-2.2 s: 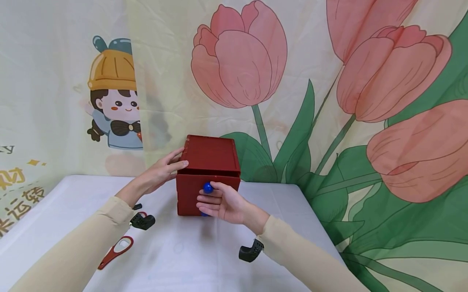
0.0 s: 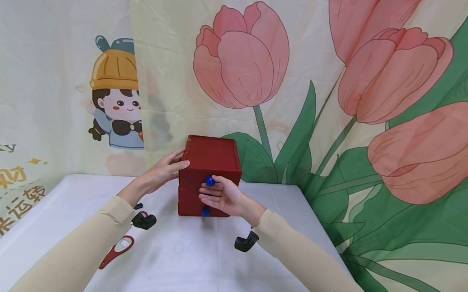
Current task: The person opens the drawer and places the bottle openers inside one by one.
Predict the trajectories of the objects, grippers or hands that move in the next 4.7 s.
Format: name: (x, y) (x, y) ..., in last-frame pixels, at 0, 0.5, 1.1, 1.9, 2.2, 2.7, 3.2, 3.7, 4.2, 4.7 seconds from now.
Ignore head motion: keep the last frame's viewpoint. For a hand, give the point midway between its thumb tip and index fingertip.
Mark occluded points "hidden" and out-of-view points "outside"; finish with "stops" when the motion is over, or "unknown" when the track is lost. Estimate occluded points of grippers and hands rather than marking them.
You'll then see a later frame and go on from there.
red middle drawer with blue knob: (197, 195) (197, 195) (197, 195) (197, 195) (197, 195) (197, 195) (197, 195) (197, 195) (209, 195) (208, 194)
right hand: (205, 181) (205, 181) (205, 181) (212, 189) (213, 193) unknown

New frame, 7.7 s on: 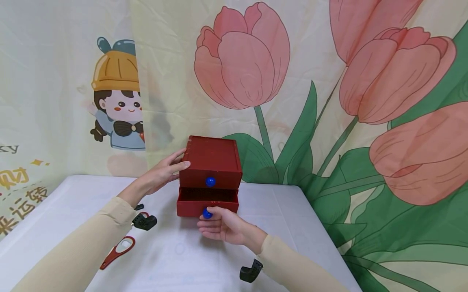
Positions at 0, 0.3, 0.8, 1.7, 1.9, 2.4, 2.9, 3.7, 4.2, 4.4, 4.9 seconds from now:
red middle drawer with blue knob: (208, 204) (208, 205) (207, 207) (208, 210) (207, 211) stops
right hand: (202, 214) (201, 216) (202, 218) (202, 225) (201, 226) (202, 230) (202, 231) (211, 233) (230, 237) (240, 232) (255, 227)

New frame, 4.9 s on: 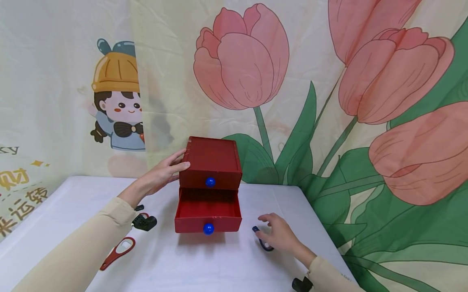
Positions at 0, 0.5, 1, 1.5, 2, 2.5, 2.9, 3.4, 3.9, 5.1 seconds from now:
blue bottle opener: (262, 238) (262, 236) (263, 235) (263, 234) (265, 229) (263, 210) (252, 201) (230, 200) (213, 203) (193, 214)
right hand: (255, 228) (257, 235) (259, 237) (260, 237) (261, 232) (259, 213) (248, 205) (228, 202) (211, 206) (189, 215)

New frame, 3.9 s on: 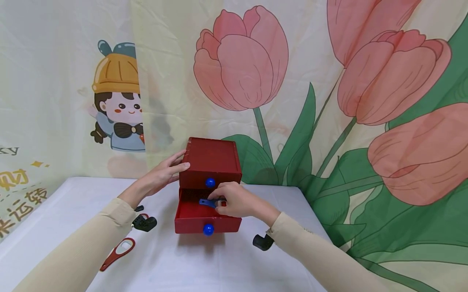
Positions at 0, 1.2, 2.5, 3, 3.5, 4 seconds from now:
blue bottle opener: (213, 204) (193, 215) stops
right hand: (210, 206) (189, 215) (228, 174) (236, 156) (235, 158) (234, 160)

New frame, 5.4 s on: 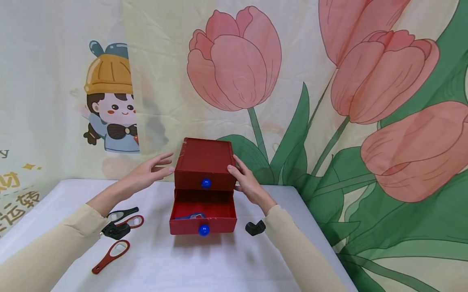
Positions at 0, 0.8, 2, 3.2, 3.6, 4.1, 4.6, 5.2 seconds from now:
red bottle opener: (111, 256) (111, 256) (111, 256) (113, 252) (121, 232) (143, 209) (175, 204) (196, 208)
left hand: (171, 161) (141, 187) (119, 240) (116, 250) (124, 231) (151, 211) (182, 206) (202, 209)

